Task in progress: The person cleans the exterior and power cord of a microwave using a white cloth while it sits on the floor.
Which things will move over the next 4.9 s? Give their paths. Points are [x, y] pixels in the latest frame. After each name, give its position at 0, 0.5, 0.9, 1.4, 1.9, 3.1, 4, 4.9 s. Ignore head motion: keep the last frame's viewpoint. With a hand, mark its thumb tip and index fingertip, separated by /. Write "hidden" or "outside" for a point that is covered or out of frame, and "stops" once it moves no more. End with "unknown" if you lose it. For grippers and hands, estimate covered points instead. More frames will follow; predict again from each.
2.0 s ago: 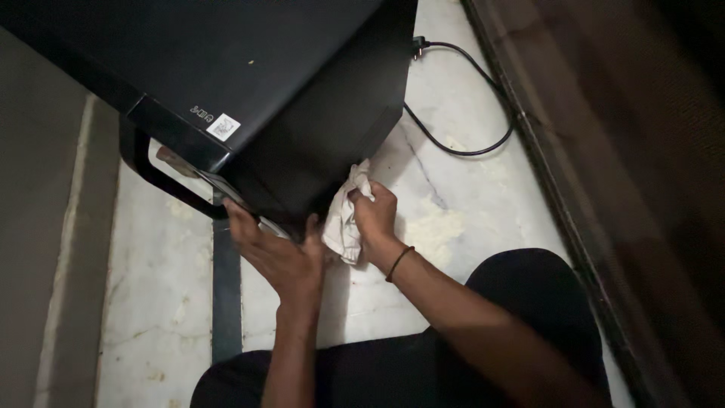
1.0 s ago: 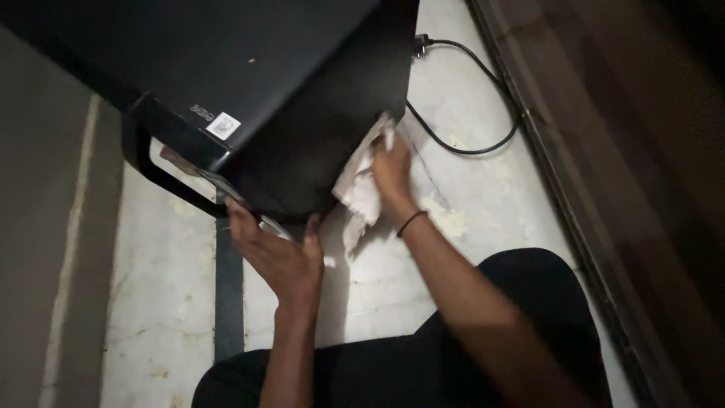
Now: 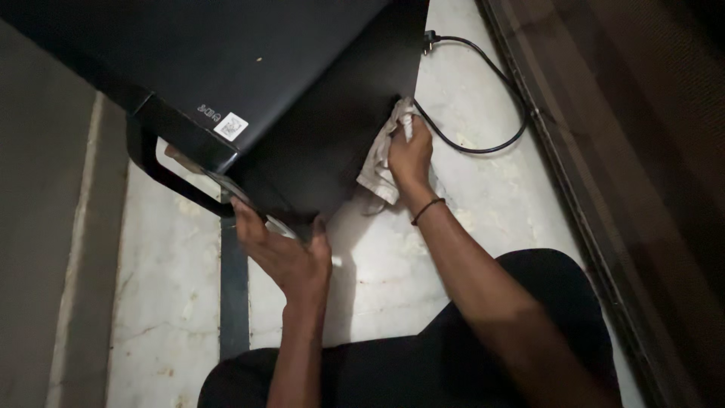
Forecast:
white cloth: [382, 156] [340, 212] [389, 151] [334, 214] [392, 147] [330, 216] [327, 226] [327, 237]
left hand: [323, 219]/[243, 206] [321, 220]/[247, 210] [321, 224]/[248, 209] [319, 224]/[245, 212] [321, 222]/[247, 213] [307, 235]/[249, 215] [306, 250]/[247, 231] [302, 252]/[246, 233]
right hand: [400, 120]/[398, 112] [350, 194]/[350, 183] [399, 128]/[407, 113] [345, 210]/[342, 196] [402, 121]/[403, 112] [338, 220]/[334, 203] [353, 236]/[339, 217] [343, 248]/[336, 230]

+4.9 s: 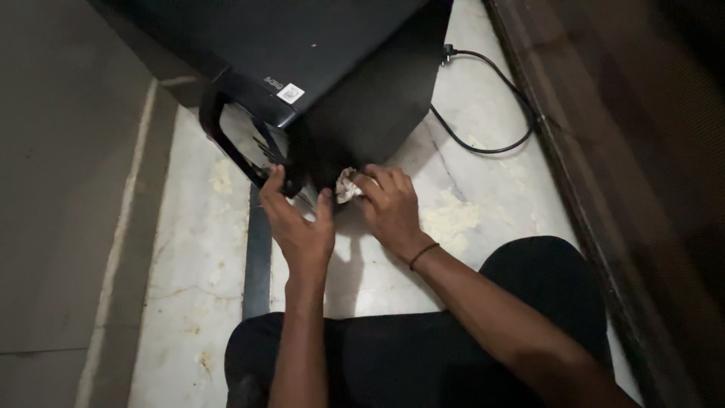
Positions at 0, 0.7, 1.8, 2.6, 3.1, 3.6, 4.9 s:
black microwave: [308, 73] [308, 73] [279, 81] [269, 97] [243, 85] [248, 72] [224, 66]
white cloth: [347, 186] [344, 181] [410, 141] [400, 161] [384, 189] hidden [370, 156]
left hand: [325, 193]/[280, 168] [323, 195]/[277, 168] [366, 173]/[364, 180] [344, 181]/[341, 187] [323, 210]/[311, 204] [338, 206]/[327, 208] [264, 218]/[270, 205]
right hand: [360, 198]/[356, 179] [358, 192]/[352, 172] [438, 113]/[432, 109] [408, 125]/[422, 119] [409, 153]/[404, 148] [396, 97]/[383, 106] [363, 154]/[362, 149]

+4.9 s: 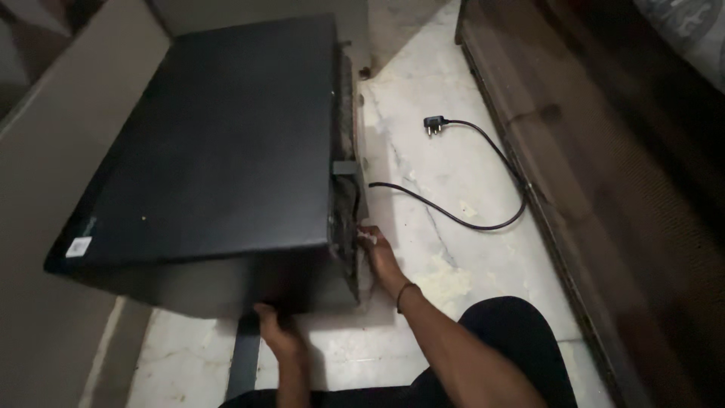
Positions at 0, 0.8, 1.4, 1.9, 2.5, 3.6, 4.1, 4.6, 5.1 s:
black microwave: [227, 170] [225, 184] [232, 182] [239, 200] stops
white cloth: [367, 237] [347, 310] [330, 332] [381, 285] [377, 266] [332, 353] [266, 377] [269, 376] outside
left hand: [265, 309]/[271, 293] [218, 331]/[243, 305] [190, 329]/[225, 302] [133, 365]/[90, 389] [134, 345]/[133, 305] [157, 373]/[129, 314] [224, 389]/[153, 363] [238, 391]/[166, 366] [256, 383]/[176, 365]
right hand: [361, 236]/[359, 229] [354, 256]/[341, 257] [335, 277]/[328, 273] [381, 239]/[382, 229] [401, 240]/[405, 209] [332, 334]/[330, 313] [288, 377]/[255, 364] [292, 379]/[259, 367] outside

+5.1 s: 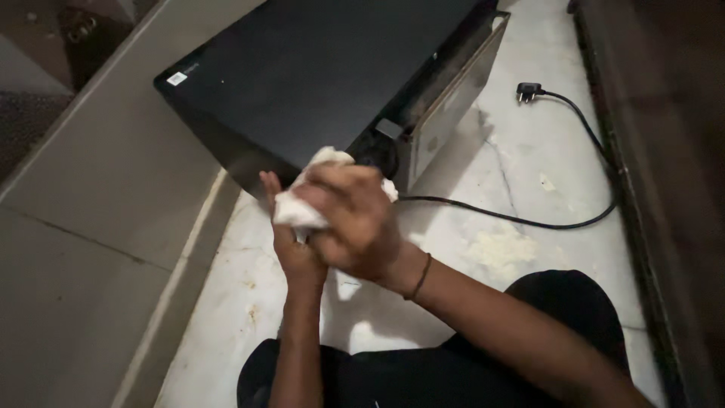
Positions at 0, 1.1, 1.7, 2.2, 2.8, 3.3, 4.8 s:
white cloth: [308, 195] [389, 117] [369, 130] [369, 171] [359, 144] [354, 119] [366, 140]
left hand: [325, 207]/[269, 173] [322, 212]/[273, 176] [294, 75]/[285, 59] [299, 81]/[299, 74] [300, 85]/[298, 77] [295, 84]/[294, 75] [294, 87]/[291, 84]
right hand: [322, 218]/[304, 193] [375, 73]/[376, 59] [362, 72]/[364, 39] [374, 118]/[366, 97] [369, 127]/[362, 112] [373, 131]/[371, 114] [363, 138]/[372, 113]

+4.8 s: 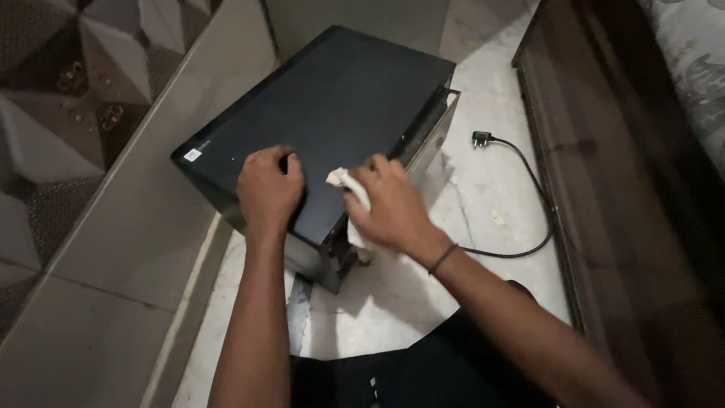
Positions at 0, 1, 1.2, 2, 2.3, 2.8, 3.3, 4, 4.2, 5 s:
white cloth: [353, 198] [364, 194] [394, 181] [410, 166] [404, 171] [425, 140] [423, 144] [421, 154] [440, 118] [430, 130]
left hand: [291, 157]/[288, 153] [297, 160]/[296, 157] [343, 158]/[329, 143] [365, 161]/[354, 142] [367, 162]/[354, 141] [365, 163]/[353, 143] [365, 161]/[353, 142] [366, 162]/[354, 141] [369, 161]/[357, 140] [382, 150]/[371, 124]
right hand: [351, 198]/[357, 176] [380, 191]/[370, 177] [406, 140]/[404, 128] [423, 124]/[419, 113] [407, 145]/[411, 128] [433, 94]/[436, 92] [424, 93]/[431, 90] [425, 103]/[426, 103] [453, 69]/[454, 68] [442, 80]/[442, 79]

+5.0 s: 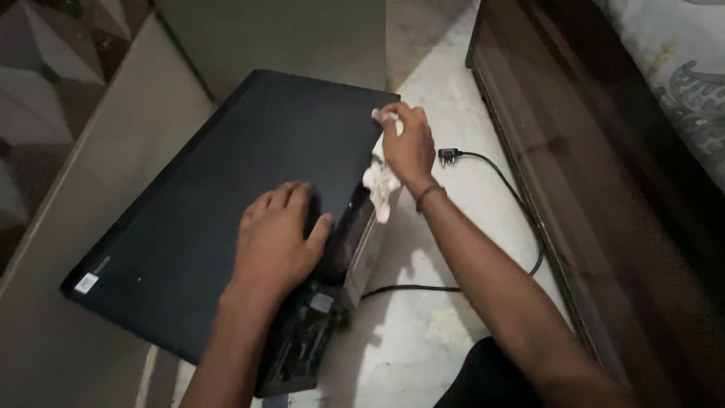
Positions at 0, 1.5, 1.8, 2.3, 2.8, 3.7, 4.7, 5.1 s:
white cloth: [381, 173] [388, 182] [380, 212] [414, 184] [398, 272] [382, 231] [371, 270] [377, 262]
left hand: [322, 222]/[305, 189] [343, 196]/[323, 169] [341, 198]/[322, 172] [340, 197]/[320, 169] [341, 201]/[321, 173] [342, 206]/[321, 179] stops
right hand: [384, 117]/[383, 115] [396, 134]/[394, 117] [378, 169]/[384, 155] [404, 142]/[401, 138] [375, 252]/[381, 244] [373, 206]/[373, 199] [360, 236]/[361, 226] [363, 226]/[364, 218]

